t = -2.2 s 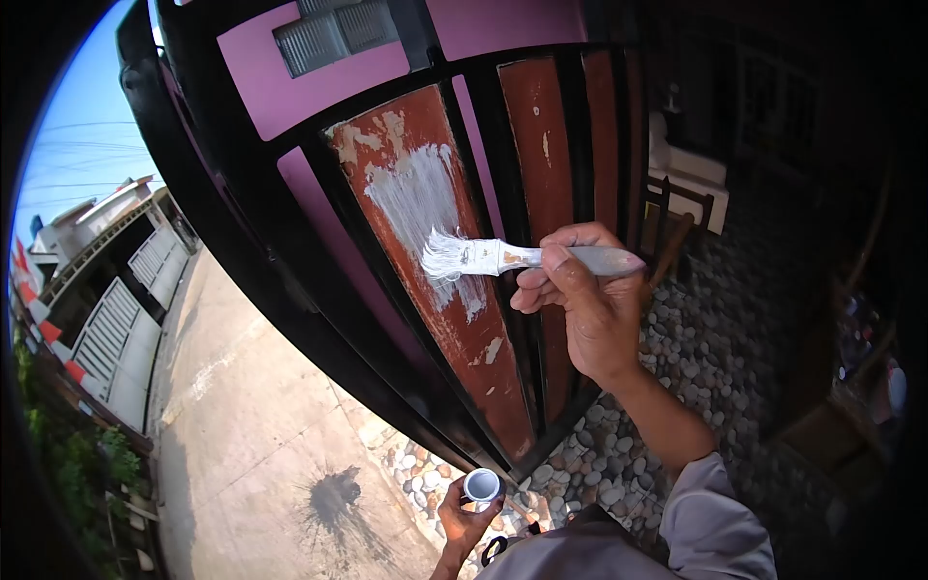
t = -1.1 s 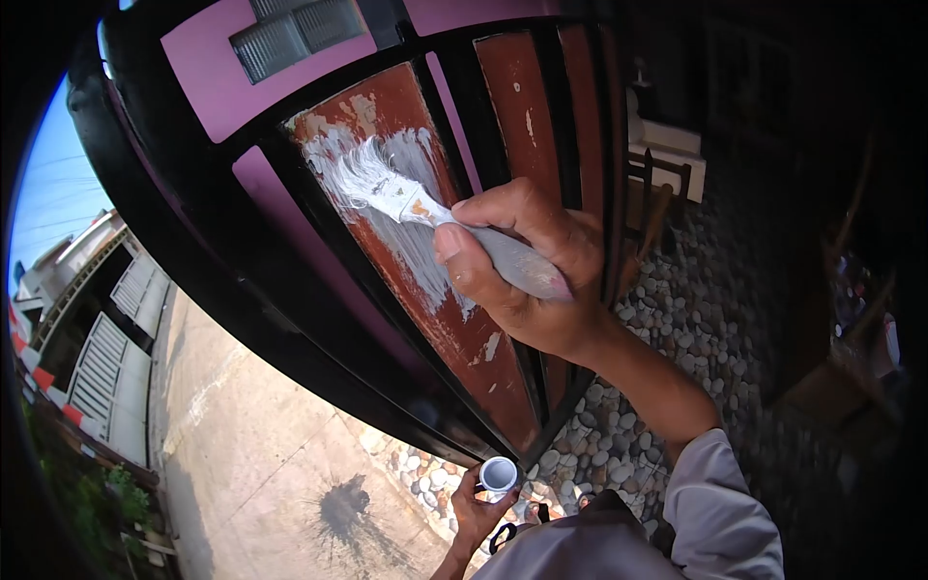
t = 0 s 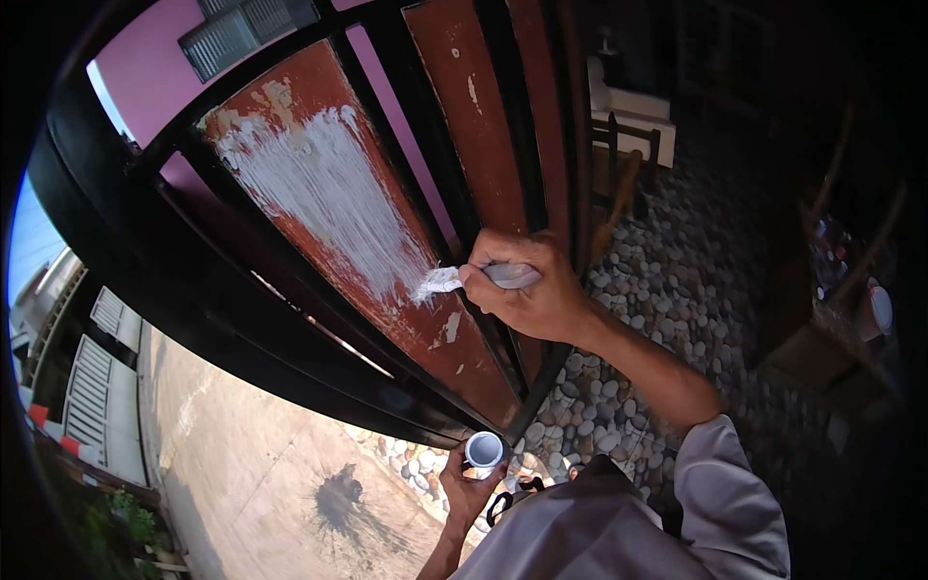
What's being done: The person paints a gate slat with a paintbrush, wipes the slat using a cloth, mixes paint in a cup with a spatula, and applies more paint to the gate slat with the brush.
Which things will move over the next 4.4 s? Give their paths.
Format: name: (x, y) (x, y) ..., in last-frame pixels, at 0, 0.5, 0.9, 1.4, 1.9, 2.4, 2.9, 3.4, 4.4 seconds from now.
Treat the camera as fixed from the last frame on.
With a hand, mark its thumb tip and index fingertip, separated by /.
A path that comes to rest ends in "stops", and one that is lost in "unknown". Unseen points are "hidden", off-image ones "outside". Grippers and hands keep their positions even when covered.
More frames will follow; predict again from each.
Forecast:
paintbrush with pale handle: (471, 275) (481, 289) (439, 228) (482, 371) (489, 378) (464, 216) (445, 275) (406, 275) (348, 202)
right hand: (462, 271)/(477, 283) (484, 293)/(493, 295) (425, 230)/(442, 236) (479, 374)/(484, 372) (492, 387)/(498, 381) (489, 261)/(482, 220) (472, 309)/(447, 293) (446, 304)/(414, 285) (380, 232)/(364, 189)

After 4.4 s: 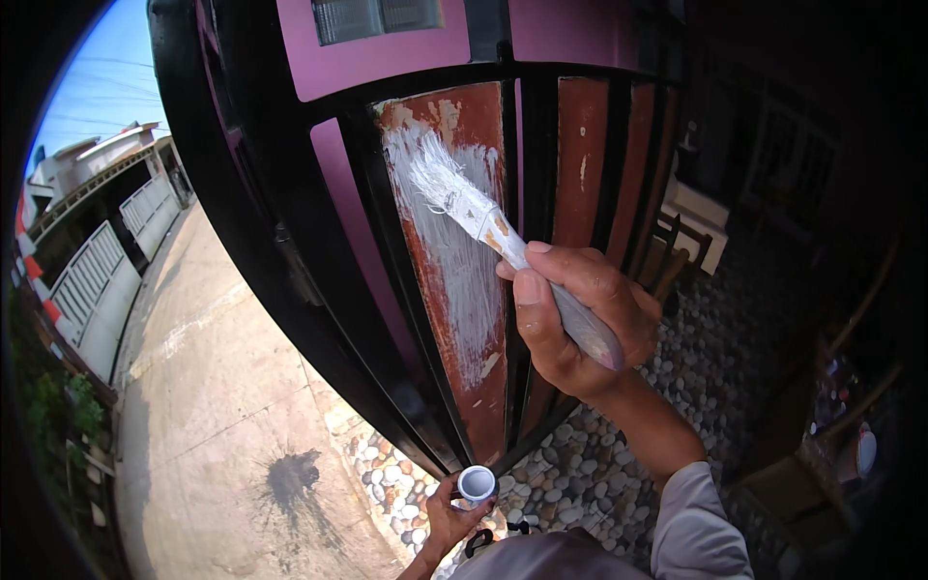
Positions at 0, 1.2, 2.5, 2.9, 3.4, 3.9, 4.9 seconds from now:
paintbrush with pale handle: (513, 249) (497, 353) (500, 375) (498, 348) (519, 425) (521, 408) (563, 468)
right hand: (526, 282)/(534, 248) (506, 375)/(508, 358) (511, 391)/(511, 380) (502, 375)/(506, 356) (525, 422)/(520, 424) (527, 414)/(525, 409) (575, 467)/(574, 461)

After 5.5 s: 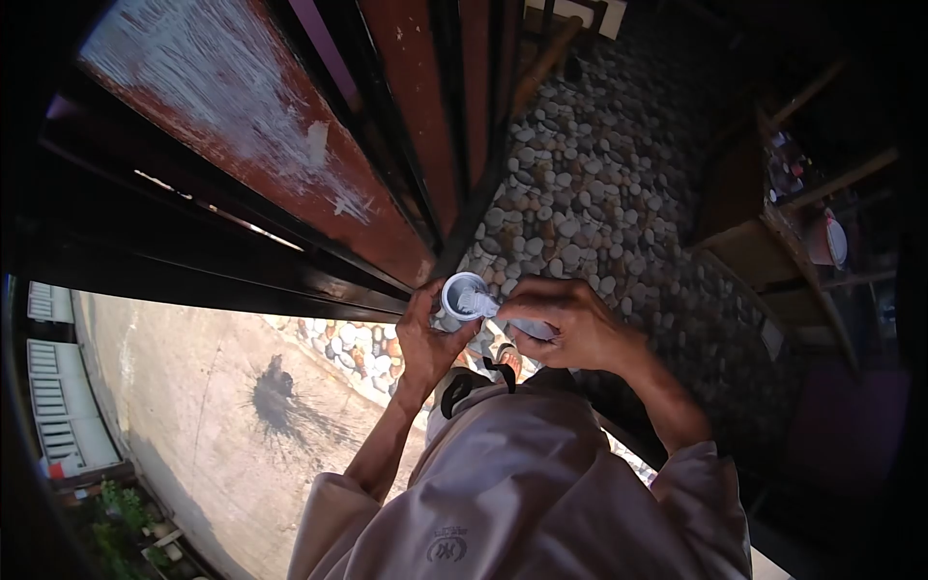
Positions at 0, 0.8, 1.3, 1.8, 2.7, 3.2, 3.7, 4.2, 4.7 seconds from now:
paintbrush with pale handle: (502, 312) (511, 290) (538, 265) (512, 248) (400, 192) (432, 247) (366, 91) (410, 214) outside
small white paint cup: (463, 299) (473, 296) (473, 290) (445, 288) (366, 341) (361, 352) stops
left hand: (476, 319)/(445, 280) (482, 313)/(455, 276) (486, 309)/(456, 274) (466, 307)/(431, 271) (394, 355)/(362, 326) (389, 363)/(354, 338) stops
right hand: (517, 332)/(507, 318) (514, 300)/(516, 289) (544, 253)/(543, 257) (539, 237)/(532, 238) (413, 184)/(407, 187) (439, 240)/(437, 242) (395, 73)/(378, 89) (414, 209)/(413, 213) outside

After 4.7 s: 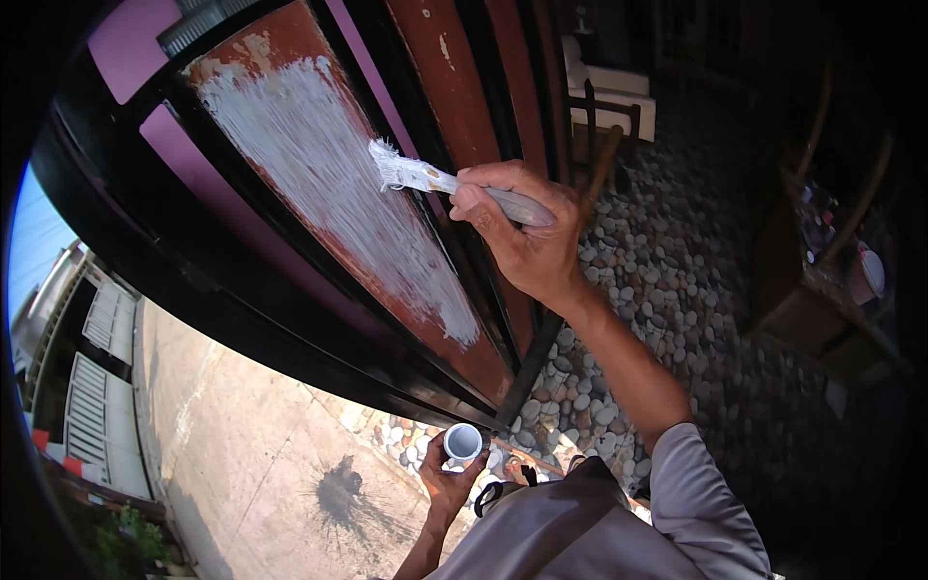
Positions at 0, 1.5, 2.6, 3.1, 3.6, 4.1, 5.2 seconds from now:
paintbrush with pale handle: (454, 186) (428, 91) (438, 117) (514, 335) (483, 256) (508, 345) (454, 238)
small white paint cup: (463, 445) (473, 439) (482, 436) (492, 437) (487, 440) (482, 440) (473, 442)
left hand: (487, 453)/(458, 433) (497, 446)/(464, 429) (507, 442)/(475, 426) (516, 444)/(486, 426) (511, 447)/(480, 429) (508, 446)/(476, 428) (499, 449)/(466, 431)
right hand: (461, 200)/(462, 183) (442, 88)/(435, 90) (444, 133)/(439, 119) (521, 338)/(517, 330) (481, 261)/(479, 250) (512, 347)/(512, 342) (465, 247)/(461, 234)

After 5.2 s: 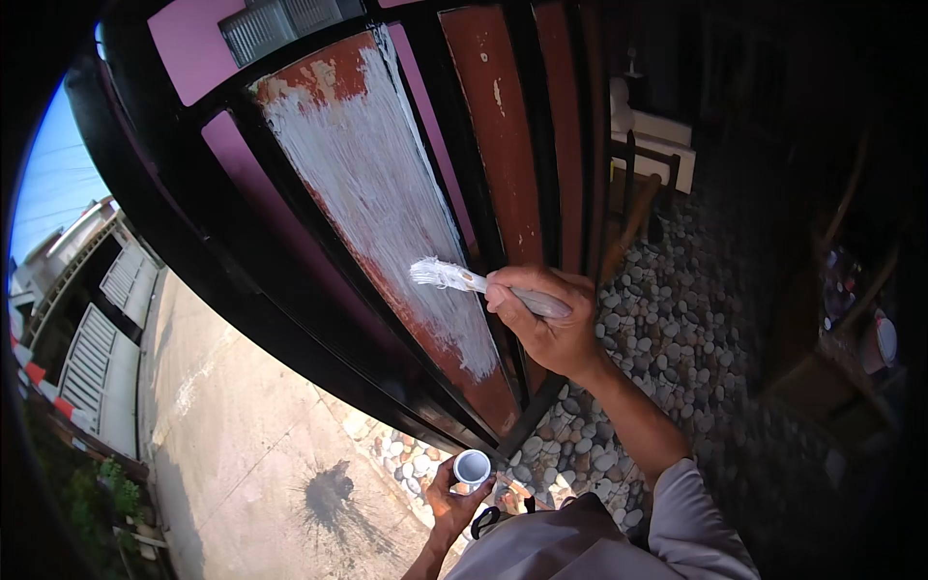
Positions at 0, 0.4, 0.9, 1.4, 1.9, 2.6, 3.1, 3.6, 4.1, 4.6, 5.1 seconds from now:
paintbrush with pale handle: (484, 286) (431, 156) (485, 260) (711, 382) (784, 391) (847, 358) (861, 334) (848, 326) stops
small white paint cup: (471, 470) (472, 466) (486, 457) (602, 413) (705, 357) (817, 341) (834, 345) stops
pale purple cloth rag: hidden hidden hidden (831, 300) (831, 300) (831, 300) (831, 300) (831, 300) (833, 301) (846, 277) (850, 232)
left hand: (494, 480)/(466, 458) (493, 476)/(464, 455) (509, 471)/(486, 449) (620, 430)/(604, 403) (711, 371)/(710, 346) (819, 349)/(821, 331) (835, 350)/(834, 333) (829, 314)/(831, 304) (831, 306)/(831, 303) (851, 252)/(849, 253) (859, 212)/(859, 213)
right hand: (493, 295)/(491, 282) (439, 201)/(433, 167) (485, 300)/(484, 271) (709, 384)/(706, 381) (775, 409)/(773, 404) (838, 379)/(836, 378) (852, 357)/(856, 354) (839, 349)/(843, 345) (843, 347)/(853, 353) (850, 305)/(853, 304) (859, 239)/(863, 237)

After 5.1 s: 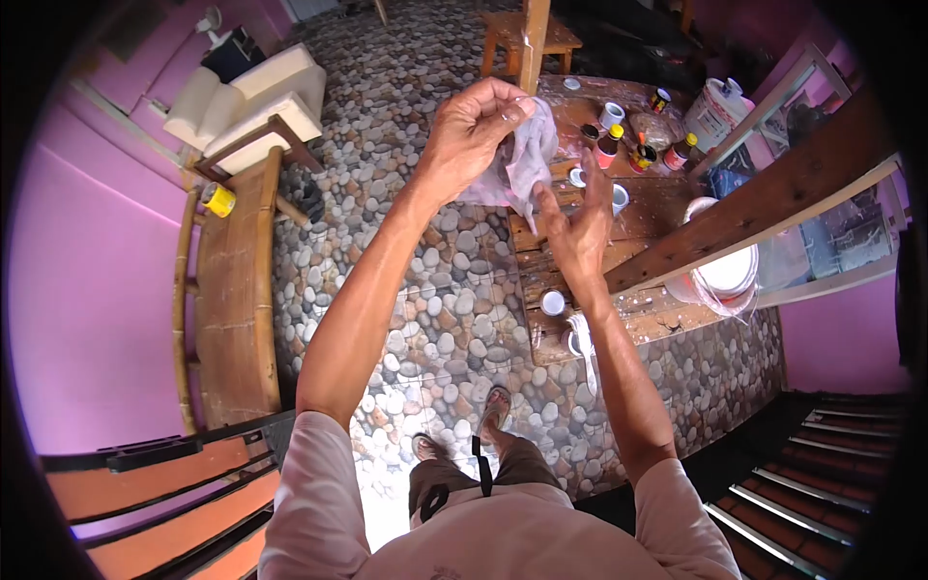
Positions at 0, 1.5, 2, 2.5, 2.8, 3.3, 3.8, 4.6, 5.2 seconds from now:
pale purple cloth rag: (519, 159) outside hidden hidden hidden hidden hidden outside outside
left hand: (523, 106)/(528, 106) outside/(240, 567) unknown
right hand: (556, 180)/(578, 158) outside unknown

